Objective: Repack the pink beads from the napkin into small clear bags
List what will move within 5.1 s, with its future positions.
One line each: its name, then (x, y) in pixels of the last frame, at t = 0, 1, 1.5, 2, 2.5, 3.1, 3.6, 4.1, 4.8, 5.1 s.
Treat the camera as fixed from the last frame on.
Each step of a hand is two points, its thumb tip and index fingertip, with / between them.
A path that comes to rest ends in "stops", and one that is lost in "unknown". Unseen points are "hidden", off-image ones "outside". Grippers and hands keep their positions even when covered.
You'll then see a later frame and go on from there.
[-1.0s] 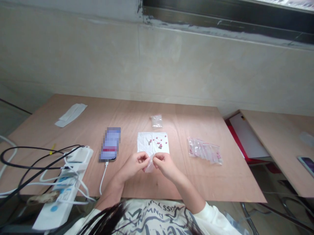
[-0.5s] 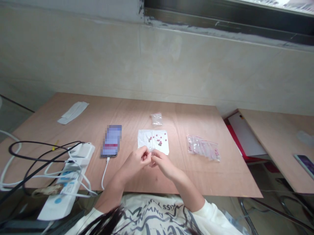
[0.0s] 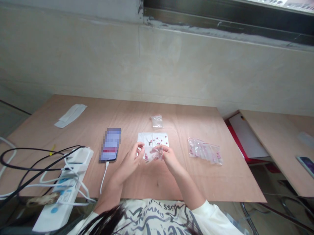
small clear zip bag: (153, 153) (145, 150) (147, 148) (148, 148) (150, 150) (154, 150) (152, 164) (149, 159) (149, 163) (149, 166)
left hand: (146, 151)/(148, 149) (142, 150)/(142, 150) (144, 152)/(142, 148) (143, 148)/(143, 146) (145, 150)/(146, 147) (147, 146)/(149, 141) (148, 154)/(149, 155) (147, 150)/(147, 151) (150, 154)/(149, 159) (152, 152)/(150, 158)
right hand: (158, 153)/(154, 150) (153, 149)/(154, 152) (154, 149)/(155, 152) (154, 149)/(155, 152) (154, 150)/(155, 152) (159, 157)/(158, 160) (161, 153)/(164, 149) (158, 149)/(159, 152) (157, 154)/(159, 155) (155, 152)/(157, 153)

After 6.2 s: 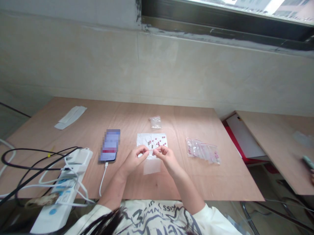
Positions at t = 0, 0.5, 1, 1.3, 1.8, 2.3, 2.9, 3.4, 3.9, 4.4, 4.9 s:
small clear zip bag: (152, 163) (151, 164) (154, 140) (154, 121) stops
small clear zip bag: (214, 154) (214, 154) (214, 154) (214, 154) (214, 154) (214, 156) (155, 153) (149, 168) (151, 158) (150, 148) (152, 151)
left hand: (150, 152)/(150, 157) (146, 156)/(147, 160) (143, 146)/(144, 144) (138, 146)/(139, 143) (139, 147)/(140, 145) (141, 157)/(142, 154) (150, 149)/(151, 152) (150, 161)/(147, 163) (152, 156)/(152, 155) (148, 154)/(148, 153) (153, 163)/(154, 160)
right hand: (154, 151)/(156, 153) (156, 153)/(157, 157) (157, 143)/(158, 144) (159, 121)/(162, 119) (161, 125)/(161, 121) (211, 154)/(214, 152) (166, 156)/(158, 153) (153, 168)/(149, 163) (151, 158)/(146, 155) (156, 154)/(155, 161) (152, 156)/(149, 154)

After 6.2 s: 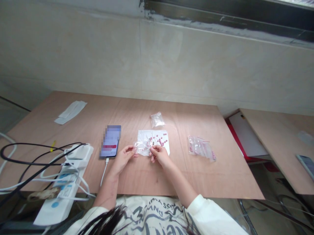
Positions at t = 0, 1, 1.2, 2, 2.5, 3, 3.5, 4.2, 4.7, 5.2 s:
small clear zip bag: (143, 148) (146, 146) (148, 142) (153, 154) (154, 152) (155, 160) (159, 157) (157, 117) (157, 120) (157, 120)
small clear zip bag: hidden hidden hidden hidden hidden hidden hidden (209, 151) (209, 151) (203, 147)
left hand: (137, 150)/(135, 148) (140, 147)/(138, 145) (139, 151)/(138, 148) (150, 145)/(151, 148) (152, 145)/(152, 147) (154, 151)/(154, 155) (151, 147)/(151, 152) (138, 142)/(140, 141) (139, 144)/(140, 143) (144, 152)/(145, 148)
right hand: (150, 148)/(151, 150) (153, 146)/(153, 149) (157, 143)/(157, 145) (160, 145)/(161, 147) (158, 143)/(159, 147) (156, 149)/(158, 151) (161, 144)/(164, 149) (159, 117)/(161, 118) (195, 134)/(200, 132) (199, 145)/(197, 142)

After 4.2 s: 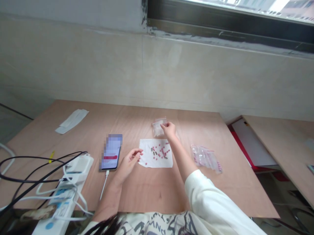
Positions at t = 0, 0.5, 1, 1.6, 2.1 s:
small clear zip bag: (215, 162) (215, 162) (209, 159) (158, 161) (156, 164)
left hand: (140, 153)/(142, 151) (141, 156)/(143, 154) (146, 165)/(148, 160) (153, 160)/(153, 159) (147, 166)/(147, 162)
right hand: (162, 125)/(164, 127) (199, 144)/(204, 141) (205, 157)/(202, 153) (160, 158)/(159, 159) (226, 153)/(223, 150)

